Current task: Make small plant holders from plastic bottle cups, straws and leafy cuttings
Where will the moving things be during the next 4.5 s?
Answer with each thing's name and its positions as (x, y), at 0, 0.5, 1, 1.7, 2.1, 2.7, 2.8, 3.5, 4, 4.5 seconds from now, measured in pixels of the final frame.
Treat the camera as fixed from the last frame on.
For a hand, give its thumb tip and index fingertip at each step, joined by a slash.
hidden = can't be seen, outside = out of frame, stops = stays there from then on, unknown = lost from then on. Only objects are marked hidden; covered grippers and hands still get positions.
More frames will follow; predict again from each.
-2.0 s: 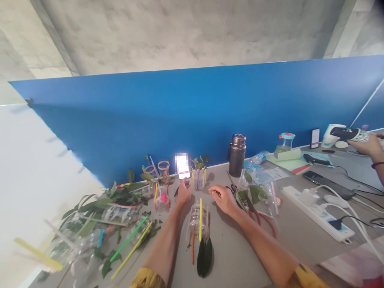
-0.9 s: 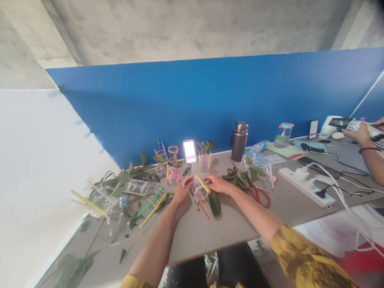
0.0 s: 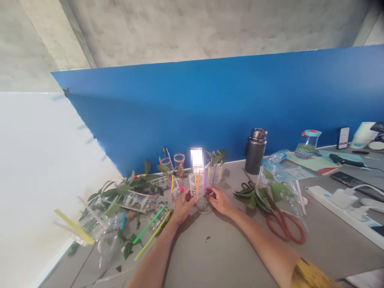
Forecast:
clear plastic bottle cup: (198, 185) (202, 189) (202, 189) (202, 192) (203, 193) (203, 194) (203, 194) (202, 195) (199, 195) (203, 186)
yellow straw: (196, 181) (203, 178) (209, 176) (201, 182) (203, 183) (205, 184) (205, 184) (202, 187) (201, 195) (208, 217)
orange straw: (198, 182) (204, 187) (200, 187) (191, 188) (194, 191) (196, 185) (195, 186) (194, 185) (190, 183) (191, 193)
purple straw: (205, 181) (211, 187) (210, 186) (209, 188) (209, 189) (210, 189) (210, 189) (208, 191) (203, 196) (212, 184)
white straw: hidden hidden hidden hidden hidden hidden hidden (197, 217) (199, 217) (210, 230)
large green leaf: (205, 160) (213, 167) (213, 166) (214, 168) (214, 170) (214, 165) (213, 166) (211, 171) (205, 177) (220, 164)
left hand: (200, 196)/(200, 189) (206, 203)/(204, 191) (204, 202)/(204, 193) (202, 202)/(201, 194) (201, 202)/(201, 196) unknown
right hand: (208, 197)/(203, 192) (201, 203)/(204, 192) (203, 205)/(205, 194) (205, 205)/(205, 192) (207, 206)/(204, 192) (207, 206)/(204, 193) (207, 206)/(204, 194) (206, 207)/(205, 195) (204, 209)/(202, 194) (205, 200)/(205, 182)

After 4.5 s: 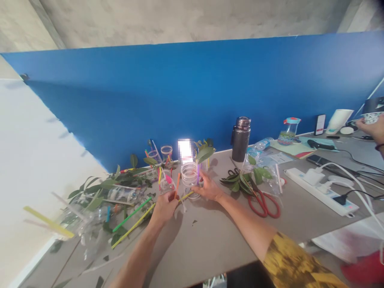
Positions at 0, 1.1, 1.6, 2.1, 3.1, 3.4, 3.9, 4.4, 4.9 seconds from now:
clear plastic bottle cup: (190, 176) (185, 181) (187, 179) (188, 177) (185, 184) (180, 188) (184, 189) (179, 185) (179, 180)
orange straw: (178, 183) (176, 208) stops
purple straw: (198, 174) (186, 183) (188, 181) (189, 178) (171, 179) (172, 175) (174, 182) (172, 185) (159, 179)
large green leaf: (205, 154) (169, 156) hidden hidden hidden hidden hidden hidden hidden
left hand: (178, 203)/(179, 201) (176, 155)/(176, 155) (225, 161)/(225, 148) (177, 170)/(178, 169) (176, 176)/(181, 175) (175, 175)/(178, 176) (182, 178)/(180, 179) (172, 175)/(170, 176) (166, 174)/(164, 178)

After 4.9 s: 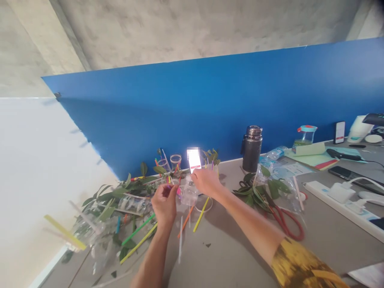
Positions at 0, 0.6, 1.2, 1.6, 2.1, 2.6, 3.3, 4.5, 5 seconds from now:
clear plastic bottle cup: (189, 190) (189, 183) (187, 182) (185, 181) (186, 181) (183, 175) (173, 176) hidden (175, 178)
thin white tape roll: (203, 203) (203, 203) (203, 203) (203, 203) (201, 205) (199, 199) (191, 186) (181, 211) (182, 206)
left hand: (176, 184)/(174, 188) (162, 193)/(166, 189) (190, 193)/(184, 181) (187, 190)/(188, 181) (186, 190)/(188, 181) (176, 183)/(182, 181) (166, 183)/(175, 179) unknown
right hand: (195, 177)/(195, 181) (195, 171)/(194, 178) (194, 169)/(187, 167) (202, 169)/(201, 174) (205, 207)/(210, 209) (203, 204)/(204, 205) (201, 185)/(205, 189) (191, 213)/(186, 219) (191, 207)/(192, 212)

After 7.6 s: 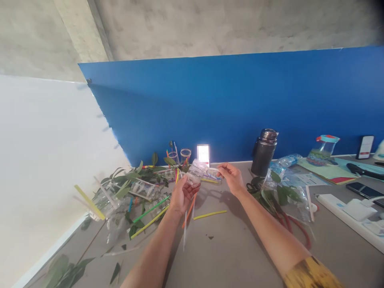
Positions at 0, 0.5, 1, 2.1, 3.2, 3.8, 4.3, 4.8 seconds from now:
thin white tape roll: (214, 173) (216, 177) (216, 179) (214, 188) (209, 174) (210, 173) (211, 174) (212, 180)
left hand: (188, 175)/(192, 177) (186, 176)/(193, 177) (186, 176)/(197, 178) (183, 172)/(192, 174) (186, 176)/(184, 175) (184, 176)/(185, 173) (184, 177)/(192, 176) (187, 175)/(201, 190)
right hand: (219, 168)/(217, 169) (214, 172)/(213, 174) (211, 173)/(211, 175) (209, 176)/(206, 170) (210, 175)/(210, 178) (211, 172)/(210, 177) (210, 173)/(210, 172) (207, 178)/(204, 168)

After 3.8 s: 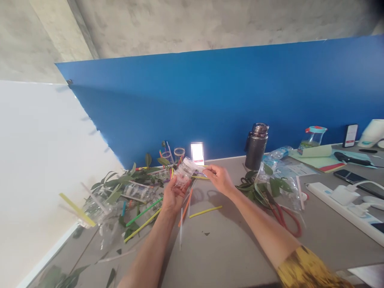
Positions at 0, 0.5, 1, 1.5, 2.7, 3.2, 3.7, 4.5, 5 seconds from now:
clear plastic bottle cup: (185, 173) (189, 174) (190, 178) (192, 175) (185, 172) (178, 171) stops
thin white tape roll: (203, 171) (204, 172) (205, 177) (206, 177) (204, 175) (203, 173) (207, 178) stops
left hand: (177, 176)/(179, 173) (178, 176)/(186, 175) (181, 175)/(195, 188) (181, 173)/(190, 174) (180, 174)/(181, 176) (180, 175)/(176, 171) (180, 175)/(173, 171) (178, 174)/(175, 171) (177, 173)/(177, 175)
right hand: (204, 170)/(204, 175) (203, 170)/(203, 170) (200, 176)/(197, 167) (202, 174)/(200, 167) (202, 174)/(201, 179) (202, 173)/(201, 178) (203, 171)/(204, 175) stops

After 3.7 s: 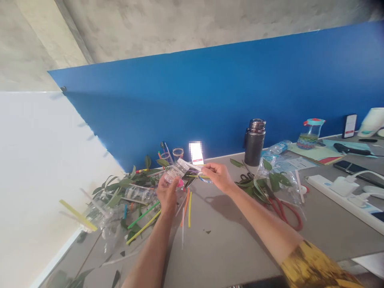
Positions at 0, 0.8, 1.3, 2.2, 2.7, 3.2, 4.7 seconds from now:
clear plastic bottle cup: (176, 172) (176, 172) (178, 171) (182, 172) (188, 176) (190, 178) (184, 180)
thin white tape roll: (206, 177) (206, 179) (206, 178) (205, 179) (204, 181) (204, 185) (200, 192)
left hand: (179, 176)/(172, 172) (177, 175)/(174, 172) (175, 174)/(176, 175) (174, 175)/(179, 174) (176, 171)/(190, 182) (182, 174)/(185, 175) (190, 181)/(177, 174)
right hand: (202, 171)/(202, 174) (202, 171)/(204, 175) (202, 171)/(203, 175) (200, 172)/(200, 174) (198, 174)/(195, 166) (195, 178)/(196, 170) (192, 201)/(190, 201)

